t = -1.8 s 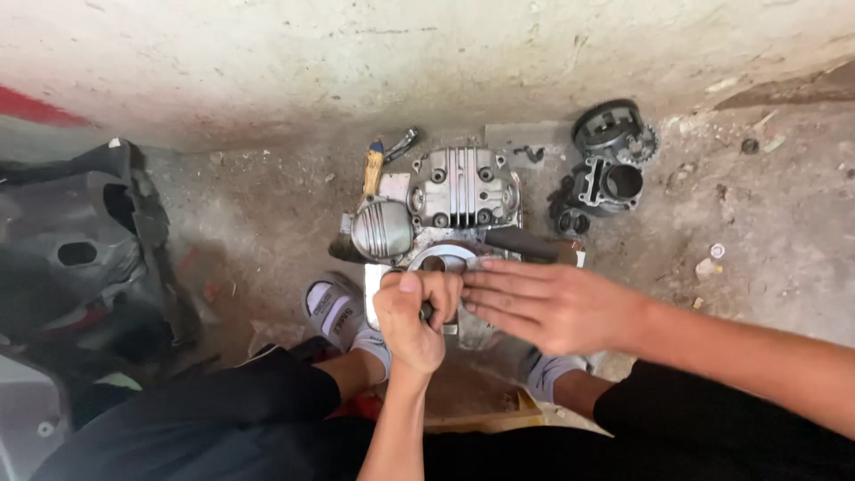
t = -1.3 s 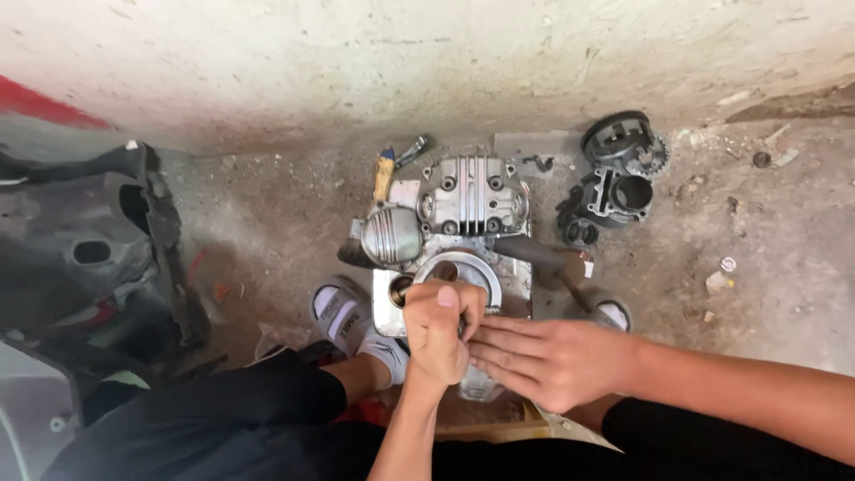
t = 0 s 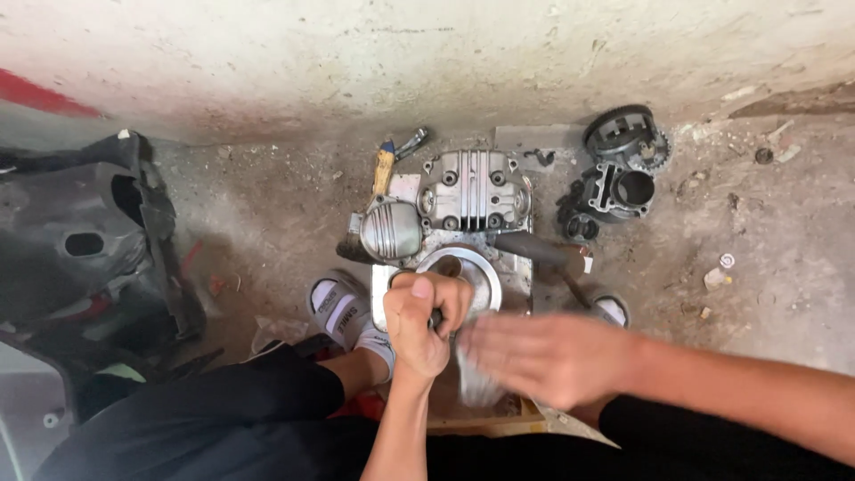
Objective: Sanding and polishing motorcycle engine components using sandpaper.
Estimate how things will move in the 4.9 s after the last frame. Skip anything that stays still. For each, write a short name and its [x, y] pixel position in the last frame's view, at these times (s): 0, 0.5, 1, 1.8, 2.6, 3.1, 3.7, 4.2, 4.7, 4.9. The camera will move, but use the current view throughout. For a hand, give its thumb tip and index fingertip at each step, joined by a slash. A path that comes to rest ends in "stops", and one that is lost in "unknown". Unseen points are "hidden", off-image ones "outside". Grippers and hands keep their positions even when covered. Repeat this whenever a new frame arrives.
folded maroon and grey sandpaper: [481, 377] [492, 305] [479, 348] [492, 311] [489, 353] [492, 295] [493, 298] [485, 349] [473, 337] [475, 340]
left hand: [418, 281]/[435, 335] [428, 279]/[432, 334] [443, 274]/[443, 328] [447, 271]/[446, 325] [471, 289]/[460, 322] [464, 272]/[448, 312] [461, 268]/[448, 310] [453, 266]/[447, 315] [454, 271]/[442, 315] [448, 270]/[440, 318]
right hand: [514, 364]/[482, 350] [507, 302]/[487, 293] [516, 344]/[482, 319] [528, 318]/[497, 306] [523, 341]/[488, 327] [531, 306]/[492, 284] [533, 303]/[490, 278] [520, 344]/[479, 319] [502, 341]/[466, 313] [505, 334]/[466, 308]

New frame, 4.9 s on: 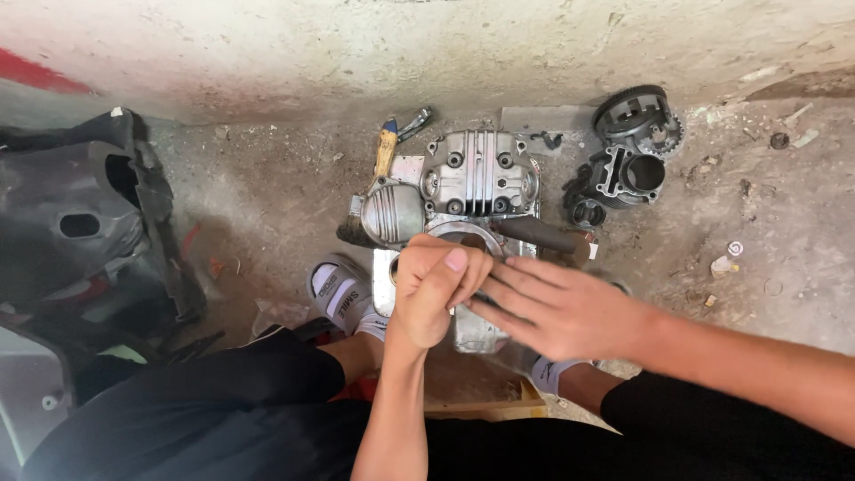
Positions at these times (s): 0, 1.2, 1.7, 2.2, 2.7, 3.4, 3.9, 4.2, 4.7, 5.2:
folded maroon and grey sandpaper: [482, 326] [491, 321] [510, 277] [494, 340] [494, 332] [498, 334] [503, 300] [505, 294] [500, 339] [502, 304]
left hand: [460, 252]/[448, 303] [465, 254]/[457, 304] [483, 263]/[464, 303] [484, 270]/[465, 309] [467, 266]/[456, 309] [471, 276]/[459, 316] [466, 265]/[463, 312] [469, 267]/[463, 314] [480, 273]/[469, 315] [463, 264]/[462, 310]
right hand: [513, 321]/[474, 293] [537, 333]/[488, 307] [542, 299]/[510, 275] [533, 338]/[492, 319] [523, 327]/[488, 308] [532, 332]/[495, 314] [530, 313]/[499, 295] [534, 306]/[503, 288] [528, 335]/[488, 314] [531, 315]/[498, 294]

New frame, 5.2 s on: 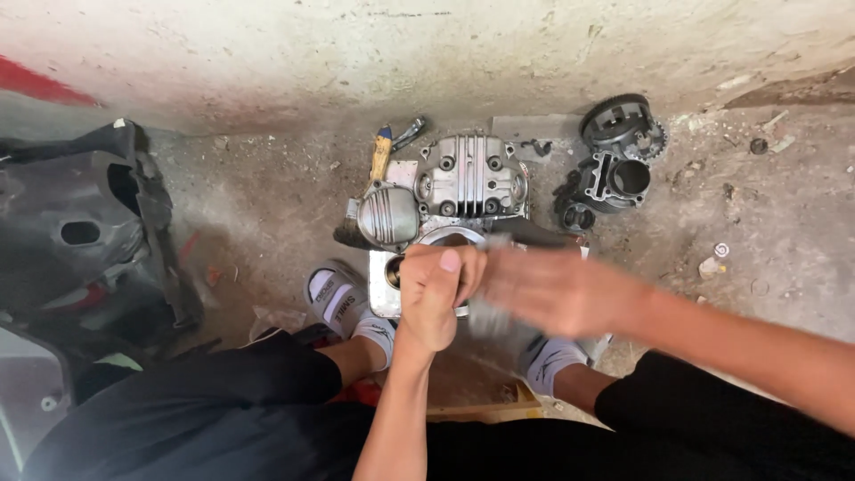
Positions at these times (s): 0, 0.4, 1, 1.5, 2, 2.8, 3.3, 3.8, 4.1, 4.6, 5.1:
silver crankshaft disc with shaft: [452, 265] [452, 259] [455, 259] [444, 258] [452, 258] [442, 261] [447, 263] [461, 267] [552, 202] hidden [698, 95]
folded maroon and grey sandpaper: [492, 294] [484, 327] [483, 329] [495, 273] [483, 332] [499, 277] [485, 340] [544, 224] [648, 133] outside outside
left hand: [450, 251]/[453, 299] [454, 256]/[454, 302] [441, 254]/[449, 305] [442, 251]/[449, 301] [446, 256]/[451, 301] [413, 247]/[428, 297] [430, 255]/[435, 302] [388, 261]/[421, 314] unknown
right hand: [520, 304]/[488, 284] [514, 324]/[477, 302] [517, 326]/[477, 306] [526, 287]/[488, 261] [508, 320]/[473, 311] [531, 281]/[490, 250] [505, 326]/[473, 312] [568, 240]/[525, 213] [654, 182]/[599, 149] [736, 291]/[695, 211] [824, 186]/[711, 149]

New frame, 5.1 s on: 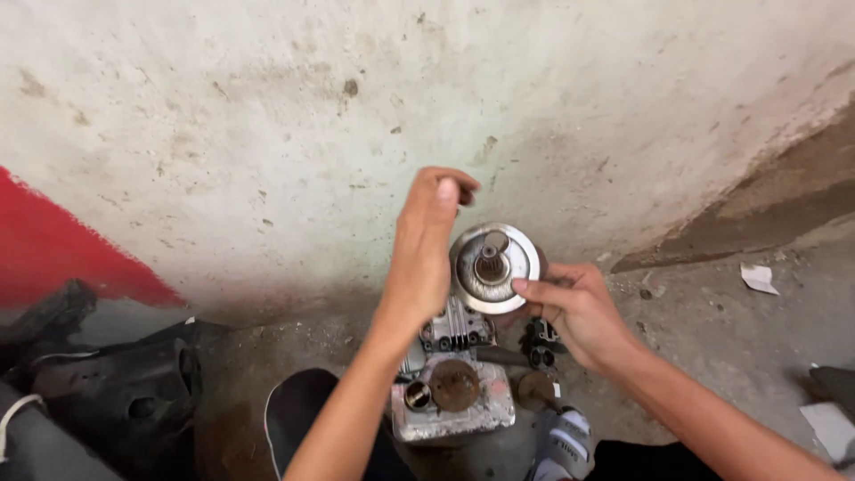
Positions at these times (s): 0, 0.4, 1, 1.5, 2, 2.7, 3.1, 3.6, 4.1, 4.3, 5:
silver crankshaft disc with shaft: [494, 269] [483, 259] [437, 273] [428, 268] [428, 254] [402, 239] [399, 245] [396, 250] [395, 254] [395, 255] [401, 259]
folded maroon and grey sandpaper: [538, 271] [519, 267] [476, 279] [465, 276] [461, 261] [468, 231] [435, 258] [430, 260] [431, 259] [430, 280] [433, 266]
left hand: [439, 181]/[471, 191] [453, 232]/[463, 221] [411, 261]/[418, 244] [386, 278]/[400, 240] [414, 248]/[404, 228] [403, 236]/[378, 222] [401, 249]/[374, 228] [398, 254]/[372, 234] [398, 257]/[372, 238] [398, 258]/[373, 239] [401, 260]/[379, 243]
right hand: [520, 283]/[504, 279] [507, 268]/[493, 266] [464, 275]/[453, 277] [451, 276]/[444, 273] [457, 243]/[447, 261] [474, 236]/[478, 248] [443, 280]/[418, 257] [435, 280]/[412, 257] [431, 272]/[413, 256] [443, 298]/[411, 283] [433, 276]/[413, 263]

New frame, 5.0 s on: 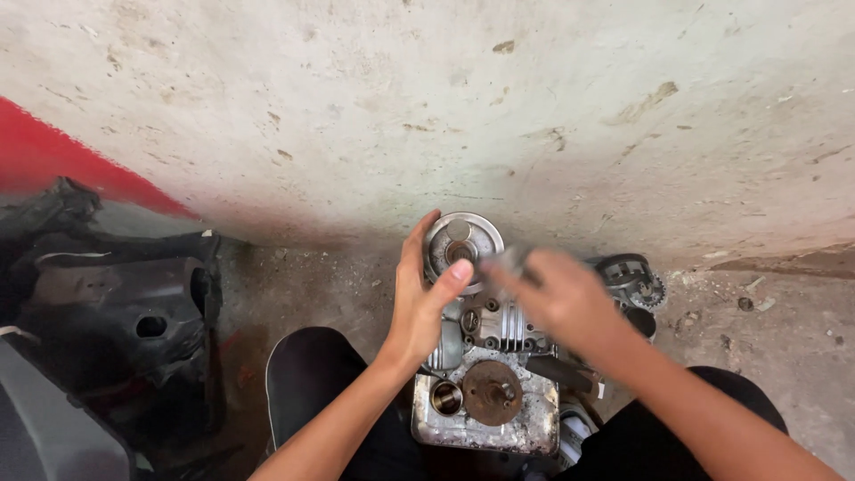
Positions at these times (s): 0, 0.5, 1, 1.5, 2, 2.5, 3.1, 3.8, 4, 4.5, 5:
folded maroon and grey sandpaper: [506, 269] [532, 287] [535, 321] [549, 292] [543, 291] [564, 323] [580, 312] [565, 257] [522, 250] [517, 248] [505, 258]
left hand: [465, 266]/[432, 212] [462, 264]/[436, 212] [463, 264]/[432, 211] [478, 278]/[442, 210] [479, 279]/[452, 214] [443, 252]/[421, 201] [451, 257]/[427, 205] [464, 265]/[437, 208] [466, 267]/[440, 210] [456, 263]/[434, 212] [466, 268]/[438, 212]
right hand: [502, 280]/[479, 261] [535, 305]/[506, 251] [528, 330]/[480, 273] [540, 298]/[500, 240] [535, 300]/[497, 237] [589, 328]/[514, 264] [609, 316]/[531, 251] [549, 260]/[535, 229] [540, 265]/[515, 240] [517, 280]/[498, 260] [521, 287]/[486, 264]

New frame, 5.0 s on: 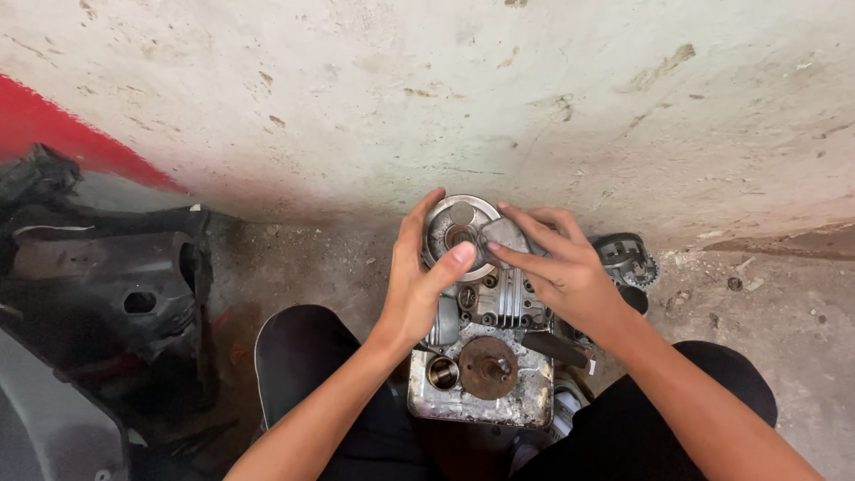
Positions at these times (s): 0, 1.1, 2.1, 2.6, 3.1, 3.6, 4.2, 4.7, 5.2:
silver crankshaft disc with shaft: [462, 238] [462, 236] [460, 242] [462, 242] [459, 241] [458, 284] [491, 345] [490, 360] [455, 314]
folded maroon and grey sandpaper: [506, 239] [569, 238] [509, 287] [507, 252] [492, 284] [562, 296] [540, 350] [539, 366] [523, 370]
left hand: [467, 249]/[438, 191] [460, 247]/[435, 191] [475, 263]/[438, 197] [472, 261]/[435, 196] [460, 251]/[430, 199] [448, 297]/[435, 247] [488, 363]/[472, 305] [476, 359]/[475, 321] [387, 304]/[430, 281]
right hand: [522, 269]/[487, 245] [552, 234]/[545, 215] [491, 301]/[472, 282] [496, 277]/[486, 257] [487, 305]/[462, 290] [546, 294]/[544, 272] [532, 351]/[529, 330] [531, 363]/[525, 344] [514, 377]/[514, 367]

